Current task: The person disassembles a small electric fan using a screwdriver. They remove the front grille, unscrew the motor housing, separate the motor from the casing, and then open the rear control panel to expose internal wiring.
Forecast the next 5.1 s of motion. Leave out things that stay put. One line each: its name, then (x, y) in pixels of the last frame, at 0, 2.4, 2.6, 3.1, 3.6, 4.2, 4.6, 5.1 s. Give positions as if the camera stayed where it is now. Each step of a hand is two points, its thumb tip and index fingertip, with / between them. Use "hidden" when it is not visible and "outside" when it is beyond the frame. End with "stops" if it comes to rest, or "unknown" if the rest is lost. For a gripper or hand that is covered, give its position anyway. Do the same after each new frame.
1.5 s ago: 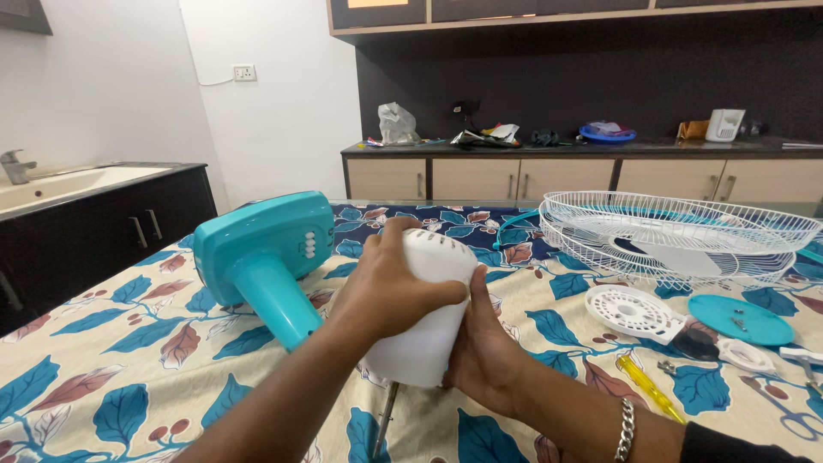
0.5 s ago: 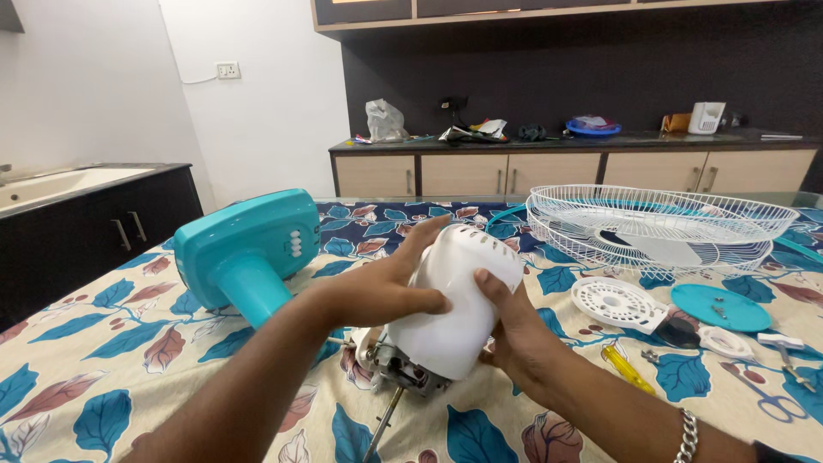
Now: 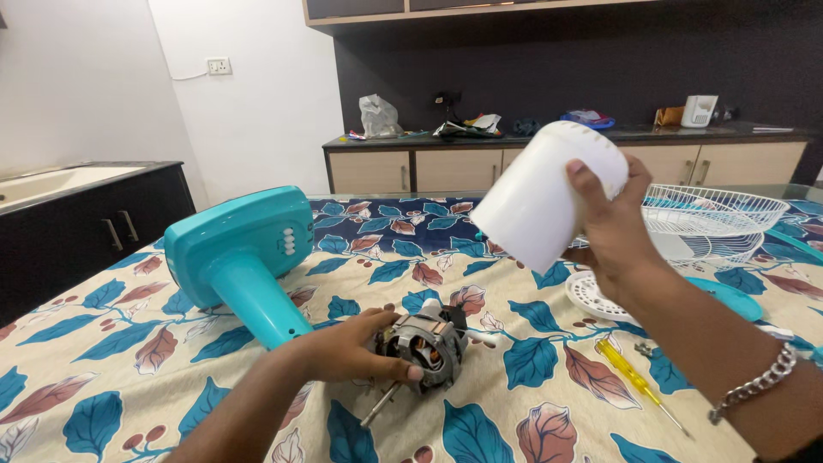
white plastic motor cover: (547, 195) (787, 268) stops
left hand: (411, 375)/(392, 321) (421, 374)/(399, 313) (458, 355)/(419, 295) (437, 291)/(424, 298) (432, 300)/(437, 314) stops

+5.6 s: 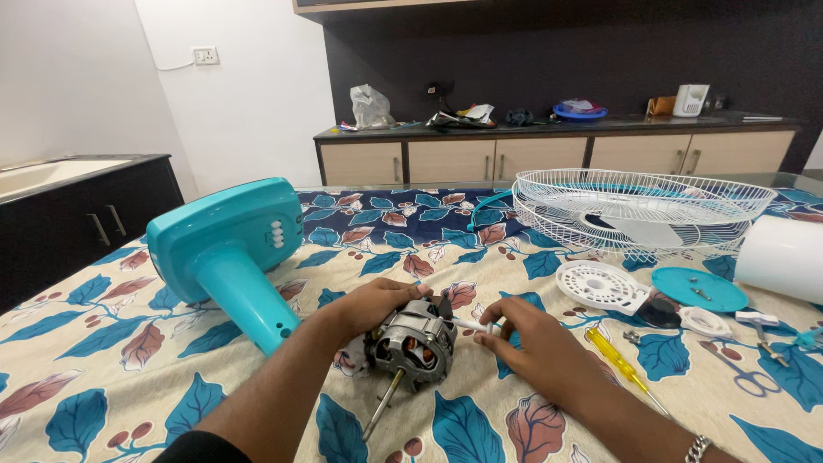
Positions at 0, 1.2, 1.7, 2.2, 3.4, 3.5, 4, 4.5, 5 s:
small white oscillation knob: (477, 327) (472, 323) (472, 325) (479, 325) (469, 324) (469, 324) (472, 324) (472, 325) (481, 344)
right hand: (477, 335)/(485, 321) (481, 322)/(490, 333) (486, 338)/(487, 327) (478, 339)/(481, 309) (483, 330)/(503, 333) (483, 323)/(499, 331) (485, 327)/(497, 331) (487, 325)/(492, 333) (483, 353)/(488, 344)

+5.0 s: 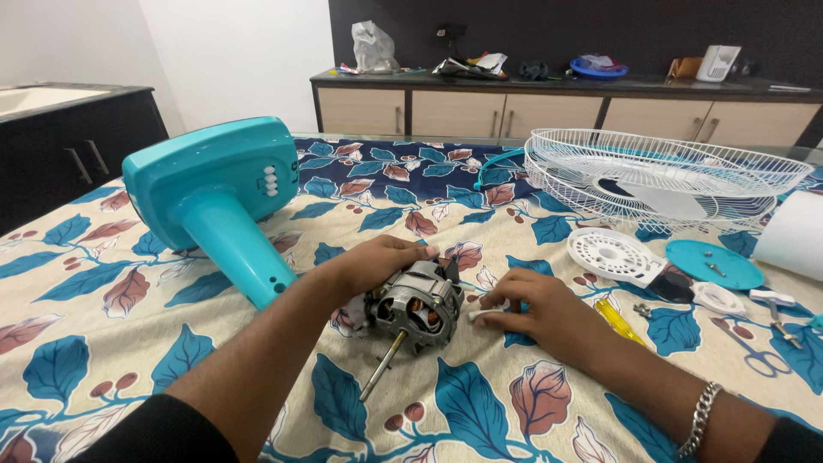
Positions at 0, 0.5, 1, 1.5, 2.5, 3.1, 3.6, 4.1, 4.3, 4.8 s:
metal fan motor with shaft: (417, 306) (408, 308) (408, 308) (408, 308) (409, 303) (413, 302) (411, 284) (425, 274) (423, 271) (420, 277)
teal fan base with black underside: (211, 192) (211, 192) (211, 192) (211, 192) (110, 218) (134, 238) (123, 251) (137, 269) (141, 261) (134, 239)
yellow screwdriver: (621, 325) (621, 325) (621, 325) (615, 328) (434, 264) (434, 264) (427, 229) (450, 231) (450, 228) (458, 241)
small white oscillation knob: (486, 313) hidden hidden hidden (667, 314) stops
left hand: (432, 253)/(431, 266) (408, 229)/(423, 239) (385, 228)/(381, 218) (288, 346)/(318, 276) (282, 335)/(300, 275) (170, 212)/(121, 144) (131, 231)/(94, 179) (165, 243)/(119, 178) (174, 247)/(127, 182) (346, 264)/(377, 193)
right hand: (483, 322)/(488, 313) (662, 281)/(686, 290) (638, 308)/(671, 317) (594, 303)/(602, 310) (387, 316)/(451, 271) (396, 318)/(445, 283) (407, 280)/(430, 241) (452, 286)/(433, 232) (446, 277)/(430, 230) (444, 254)/(439, 245)

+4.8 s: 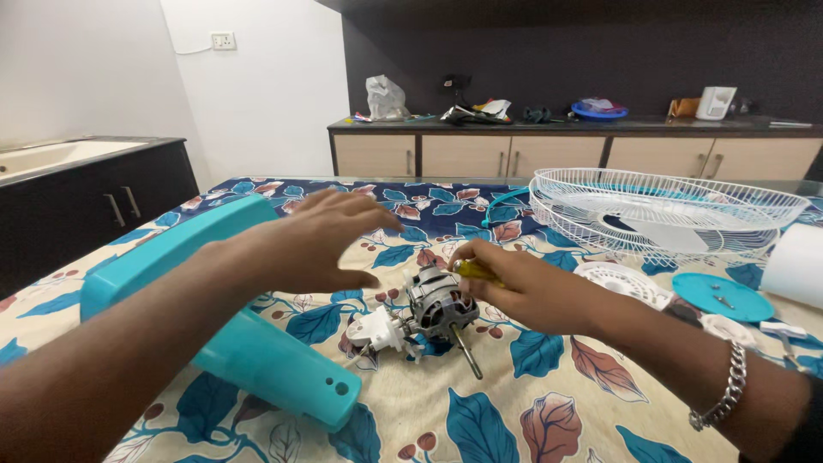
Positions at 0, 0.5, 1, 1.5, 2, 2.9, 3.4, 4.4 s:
metal fan motor with shaft: (441, 304) (446, 305) (385, 276) (215, 258) (362, 224) stops
teal fan base with black underside: (186, 286) (186, 286) (186, 286) (186, 286) (186, 286) (249, 245) (436, 229) (485, 258)
yellow screwdriver: (477, 271) (555, 272) (513, 281) (436, 275) (392, 276) (357, 279) (553, 234) (579, 328)
left hand: (372, 291)/(401, 225) (426, 340)/(476, 296) (400, 291)/(405, 255) (256, 243)/(229, 245) (265, 197)/(244, 203) (229, 213)/(264, 240) (348, 247)/(375, 254) (414, 276)/(412, 270)
right hand: (464, 282)/(458, 274) (523, 282)/(538, 296) (482, 292)/(502, 304) (408, 286)/(435, 299) (374, 285)/(386, 296) (296, 312)/(354, 281) (491, 254)/(538, 236) (567, 329)/(577, 322)

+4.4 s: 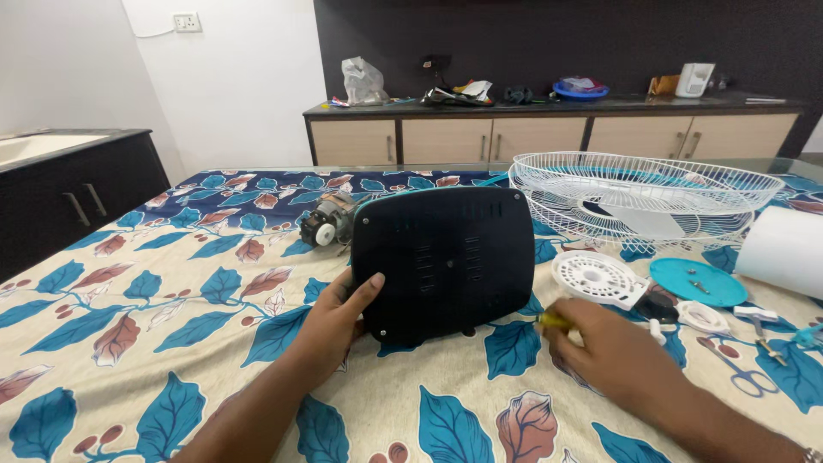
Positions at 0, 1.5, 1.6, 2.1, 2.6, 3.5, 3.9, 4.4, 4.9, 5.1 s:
yellow screwdriver: (556, 322) (522, 249) (481, 240) (417, 226) (409, 223) (376, 224) (387, 235) (385, 219) (377, 237) (372, 222)
left hand: (379, 275)/(380, 268) (386, 259)/(379, 240) (384, 257)/(356, 224) (385, 267)/(346, 213) (396, 270)/(354, 212) (392, 270)/(349, 215) (388, 270)/(347, 215) stops
right hand: (543, 323)/(553, 314) (508, 263)/(505, 247) (474, 258)/(468, 232) (407, 245)/(402, 211) (399, 242)/(396, 210) (370, 242)/(361, 214) (383, 248)/(361, 227) (381, 239)/(373, 203) (375, 253)/(346, 223) (373, 239)/(352, 209)

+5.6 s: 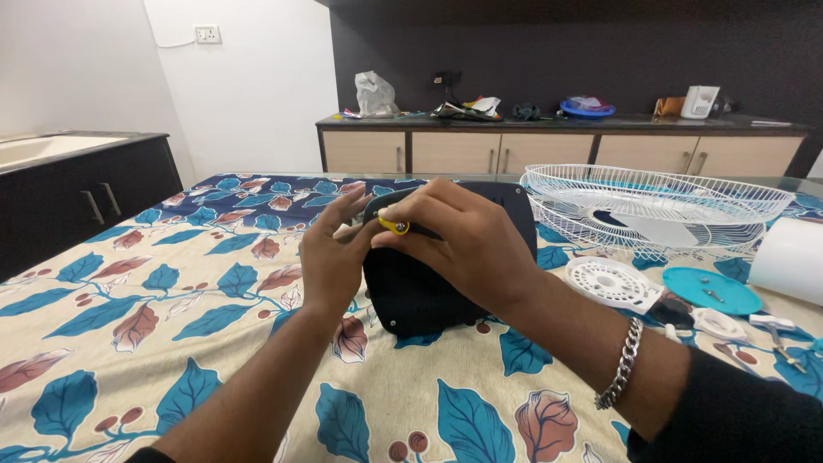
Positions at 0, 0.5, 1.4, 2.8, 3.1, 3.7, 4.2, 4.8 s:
yellow screwdriver: (393, 225) (390, 218) (384, 206) (387, 217) hidden hidden hidden hidden
left hand: (380, 222)/(364, 191) (366, 219)/(367, 203) (376, 220)/(379, 214) (380, 227)/(380, 196) (379, 218)/(379, 203) (379, 215)/(380, 210) (373, 220)/(370, 217) (376, 214)/(369, 200)
right hand: (385, 247)/(389, 217) (380, 246)/(358, 223) (382, 225)/(363, 196) (378, 255)/(358, 233) (392, 244)/(362, 226) (396, 247)/(366, 228) (396, 240)/(365, 217) (383, 234)/(359, 211)

